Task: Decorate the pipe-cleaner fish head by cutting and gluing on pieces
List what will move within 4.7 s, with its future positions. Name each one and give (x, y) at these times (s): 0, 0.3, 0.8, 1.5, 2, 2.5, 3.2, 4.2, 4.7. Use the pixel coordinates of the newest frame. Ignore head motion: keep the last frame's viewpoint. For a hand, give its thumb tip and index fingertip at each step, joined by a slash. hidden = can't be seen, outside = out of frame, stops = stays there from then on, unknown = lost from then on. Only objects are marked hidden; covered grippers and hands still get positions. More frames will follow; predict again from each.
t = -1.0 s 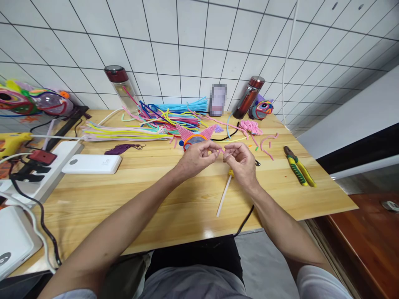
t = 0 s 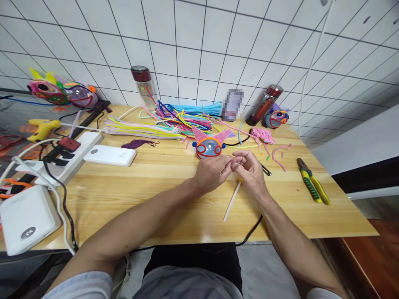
short pink pipe-cleaner piece: (232, 162) (231, 162) (229, 163) (228, 162) (220, 169) (220, 171) (218, 172) (217, 175) (217, 176)
left hand: (230, 163)/(231, 165) (229, 164)/(230, 166) (227, 164)/(228, 166) (224, 166)/(226, 155) (216, 171)/(222, 168) (216, 173)/(219, 172) (220, 172)/(216, 173) (222, 170)/(214, 176) (222, 170)/(213, 177)
right hand: (230, 163)/(234, 156) (229, 165)/(233, 156) (228, 165)/(231, 157) (227, 164)/(232, 159) (219, 175)/(224, 167) (217, 176)/(222, 169) (219, 175)/(221, 170) (216, 179)/(219, 170) (216, 178)/(218, 170)

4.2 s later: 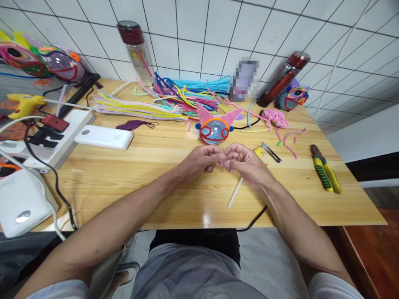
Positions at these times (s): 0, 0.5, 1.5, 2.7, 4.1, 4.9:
short pink pipe-cleaner piece: (224, 161) (223, 162) (225, 156) (223, 152) (223, 157) (225, 158)
left hand: (231, 156)/(220, 162) (231, 155)/(219, 163) (230, 156)/(220, 161) (219, 153)/(221, 152) (225, 154)/(223, 156) (229, 157)/(222, 159)
right hand: (222, 165)/(226, 155) (222, 164)/(225, 156) (224, 157)/(227, 151) (228, 151)/(224, 155) (221, 156)/(224, 159) (224, 158)/(226, 162)

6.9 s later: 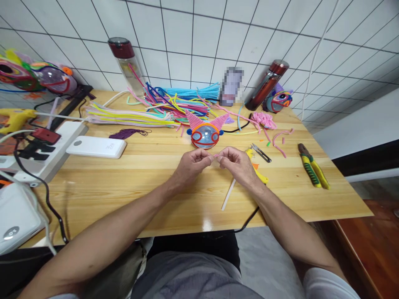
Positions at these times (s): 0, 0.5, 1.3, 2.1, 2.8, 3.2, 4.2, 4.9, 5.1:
short pink pipe-cleaner piece: (214, 158) (214, 155) (212, 153) (212, 144) (205, 144) (204, 142) (203, 142) (200, 157) (200, 157)
left hand: (215, 158)/(209, 162) (214, 156)/(207, 162) (215, 155)/(209, 159) (195, 137)/(186, 122) (201, 142)/(191, 121) (205, 143)/(194, 122) (205, 143)/(195, 123) (204, 146)/(194, 124) (206, 149)/(193, 122)
right hand: (216, 158)/(219, 161) (218, 152)/(219, 155) (214, 154)/(218, 157) (216, 146)/(218, 149) (213, 143)/(214, 146) (212, 143)/(214, 146) (213, 142)/(214, 145) (219, 154)/(219, 156) (222, 148)/(221, 146)

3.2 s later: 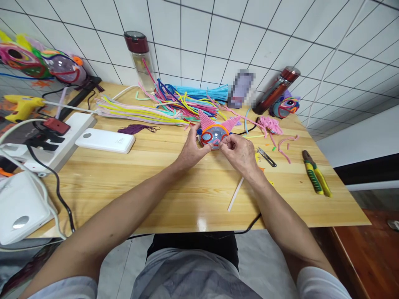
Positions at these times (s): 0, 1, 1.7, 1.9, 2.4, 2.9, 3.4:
short pink pipe-cleaner piece: (218, 144) (217, 144) (214, 158) stops
yellow hot glue gun: (257, 156) (257, 156) (257, 156) (257, 156) (257, 156) (257, 156) (257, 170)
left hand: (214, 144)/(204, 123) (215, 144)/(205, 124) (212, 147)/(203, 124) (215, 150)/(203, 122) (218, 150)/(203, 122) stops
right hand: (221, 144)/(223, 147) (222, 143)/(223, 147) (226, 156)/(226, 158) (230, 150)/(229, 148) (227, 144)/(230, 134) (282, 155)/(282, 152) (254, 177)/(258, 167)

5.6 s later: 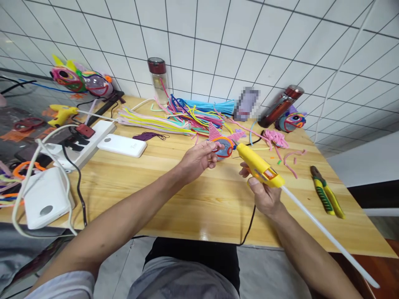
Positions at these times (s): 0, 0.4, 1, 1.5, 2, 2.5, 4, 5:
yellow hot glue gun: hidden (250, 162) (248, 163) (244, 162) (242, 162) (241, 162) (240, 164) (237, 164)
left hand: (222, 144)/(218, 147) (223, 145)/(218, 152) (223, 148)/(218, 152) (224, 147)/(220, 154) (225, 148)/(220, 155) (225, 148)/(219, 155) (225, 149)/(219, 154) (222, 145)/(219, 151)
right hand: (248, 177)/(239, 170) (243, 180)/(236, 176) (243, 179)/(238, 178) (242, 180)/(238, 178) (242, 179)/(238, 178) (243, 179)/(238, 179) stops

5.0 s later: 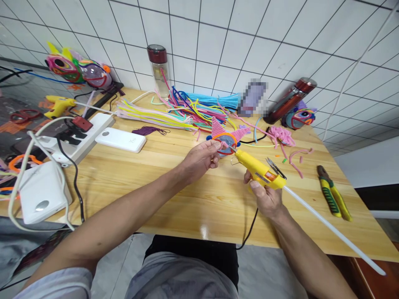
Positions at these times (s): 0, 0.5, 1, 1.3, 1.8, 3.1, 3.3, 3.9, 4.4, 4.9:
left hand: (227, 142)/(223, 148) (226, 142)/(223, 147) (226, 141)/(223, 147) (225, 142)/(224, 147) (226, 142)/(224, 147) (226, 143)/(217, 147) (225, 144)/(219, 147) (228, 148)/(222, 150) (226, 153)/(220, 156) (222, 149)/(219, 153)

